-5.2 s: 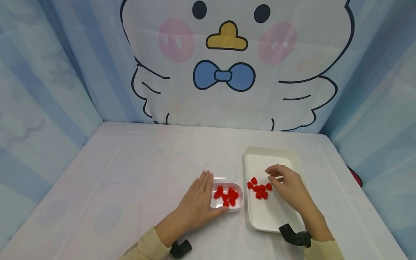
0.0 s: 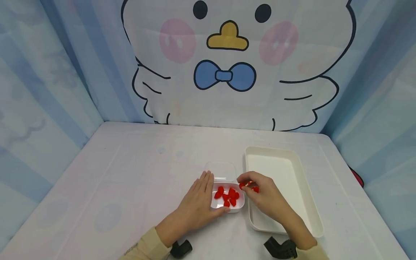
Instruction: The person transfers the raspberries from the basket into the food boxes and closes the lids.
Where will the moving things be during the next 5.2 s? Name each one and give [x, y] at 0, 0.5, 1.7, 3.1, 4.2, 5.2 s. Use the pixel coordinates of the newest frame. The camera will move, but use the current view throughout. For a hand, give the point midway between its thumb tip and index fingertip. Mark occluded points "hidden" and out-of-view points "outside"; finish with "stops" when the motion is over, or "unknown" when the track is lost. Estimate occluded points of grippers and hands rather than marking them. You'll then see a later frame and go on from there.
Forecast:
red raspberry: [242, 185] [231, 192] [231, 192] hidden hidden hidden
right hand: [241, 183] [231, 189] [232, 189] [262, 173] [262, 183] [263, 184]

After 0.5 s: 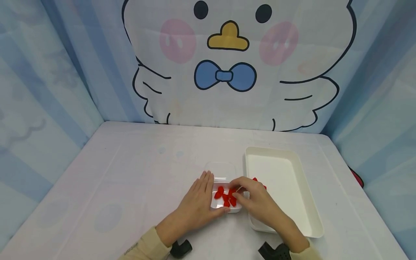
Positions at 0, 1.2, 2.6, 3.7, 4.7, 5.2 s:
right hand: [231, 189] [232, 189] [262, 174] [262, 183] stops

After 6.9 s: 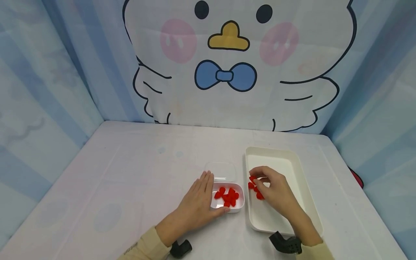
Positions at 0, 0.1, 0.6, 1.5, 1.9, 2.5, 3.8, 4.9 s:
red raspberry: [252, 178] [250, 179] [240, 183] [224, 191] [214, 199] stops
right hand: [252, 176] [251, 177] [241, 181] [227, 192] [235, 184] [252, 175] [254, 176] [254, 180]

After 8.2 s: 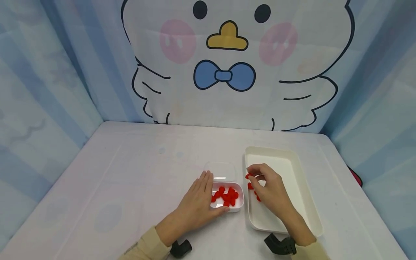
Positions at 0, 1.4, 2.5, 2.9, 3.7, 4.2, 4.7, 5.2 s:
red raspberry: [248, 176] [221, 191] hidden hidden hidden hidden hidden hidden
right hand: [249, 173] [224, 192] [250, 176] [257, 174] [265, 178] [264, 189] stops

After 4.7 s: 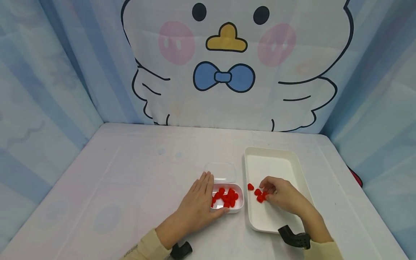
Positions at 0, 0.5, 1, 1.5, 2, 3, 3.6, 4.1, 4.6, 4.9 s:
red raspberry: [265, 195] [264, 193] [265, 186] [260, 181] [252, 182] [231, 191] [225, 195] [217, 206] stops
right hand: [264, 192] [263, 191] [262, 183] [258, 179] [249, 181] [229, 190] [225, 193] [227, 191] [244, 180] [252, 175]

